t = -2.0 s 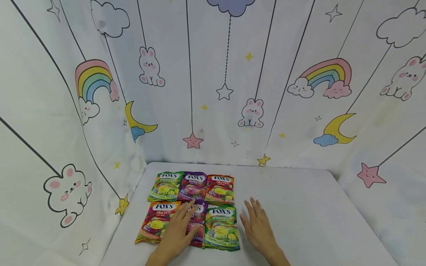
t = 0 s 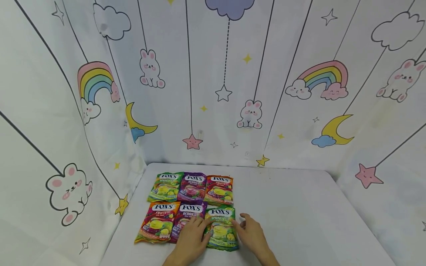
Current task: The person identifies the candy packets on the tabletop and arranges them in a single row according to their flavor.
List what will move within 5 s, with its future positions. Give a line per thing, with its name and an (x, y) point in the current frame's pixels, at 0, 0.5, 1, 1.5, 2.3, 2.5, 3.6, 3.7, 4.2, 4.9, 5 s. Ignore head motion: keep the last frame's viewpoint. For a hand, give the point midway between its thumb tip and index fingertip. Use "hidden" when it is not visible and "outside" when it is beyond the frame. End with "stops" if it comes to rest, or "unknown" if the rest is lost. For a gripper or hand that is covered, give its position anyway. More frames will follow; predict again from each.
green Fox's candy packet: (221, 228) (221, 228) (222, 228) (222, 228) (225, 227) (226, 226) (234, 218) (235, 218) (240, 215) (246, 211) (247, 211)
left hand: (213, 229) (212, 232) (213, 232) (215, 233) (215, 228) (216, 227) (224, 219) (225, 219) (230, 217) (236, 216) (237, 216)
right hand: (238, 219) (236, 225) (233, 228) (233, 227) (235, 224) (236, 224) (244, 216) (245, 216) (251, 212) (258, 210) (258, 210)

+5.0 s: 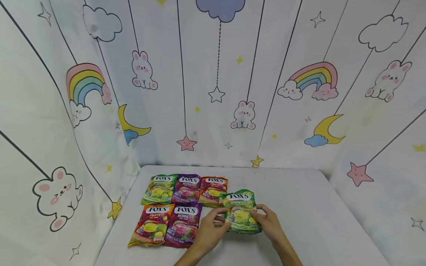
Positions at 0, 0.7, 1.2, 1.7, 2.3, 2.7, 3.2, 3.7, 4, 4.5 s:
green Fox's candy packet: (241, 211) (245, 209) (249, 207) (252, 205) (256, 205) (261, 203) (266, 201) (270, 199) (272, 198) (276, 196)
left hand: (231, 217) (236, 213) (240, 214) (244, 213) (250, 213) (256, 212) (261, 212) (266, 211) (269, 211) (273, 208)
right hand: (252, 210) (257, 207) (261, 205) (265, 204) (269, 204) (274, 201) (279, 200) (284, 199) (286, 198) (290, 195)

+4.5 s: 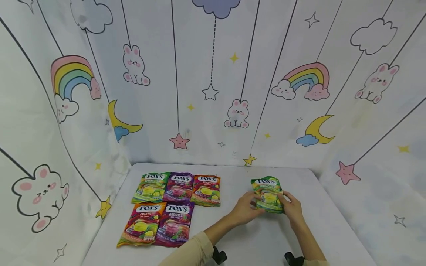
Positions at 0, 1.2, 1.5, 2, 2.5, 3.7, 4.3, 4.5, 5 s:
left hand: (265, 206) (274, 203) (274, 202) (272, 200) stops

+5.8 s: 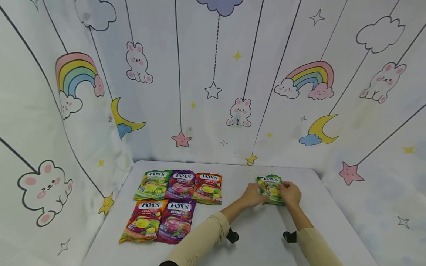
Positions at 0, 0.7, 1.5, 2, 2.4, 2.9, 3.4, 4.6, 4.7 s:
left hand: (267, 193) (255, 183) (237, 173) (228, 173) (214, 174) (201, 174) (186, 174) (155, 181) (153, 181)
right hand: (284, 185) (268, 178) (249, 173) (238, 174) (231, 175) (221, 178) (209, 180) (182, 185) (180, 185)

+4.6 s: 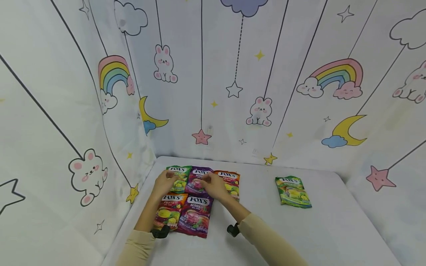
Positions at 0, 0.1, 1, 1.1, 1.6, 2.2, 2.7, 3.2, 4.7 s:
left hand: (176, 175) (174, 175) (164, 180) (163, 181) (162, 182) (163, 182) (162, 182) (160, 182) (161, 178)
right hand: (202, 180) (199, 181) (187, 183) (186, 183) (185, 180) (183, 180) (183, 180) (182, 182) (182, 178)

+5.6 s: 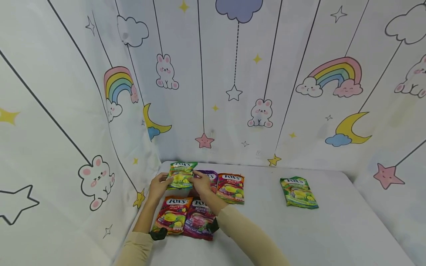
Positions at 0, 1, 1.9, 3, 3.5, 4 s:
green Fox's candy packet: (181, 175) (188, 174) (196, 172) (204, 170) (211, 169) (216, 169)
left hand: (172, 177) (178, 174) (187, 172) (196, 170) (203, 170) (208, 169)
right hand: (191, 174) (198, 172) (206, 170) (216, 168) (222, 167) (228, 167)

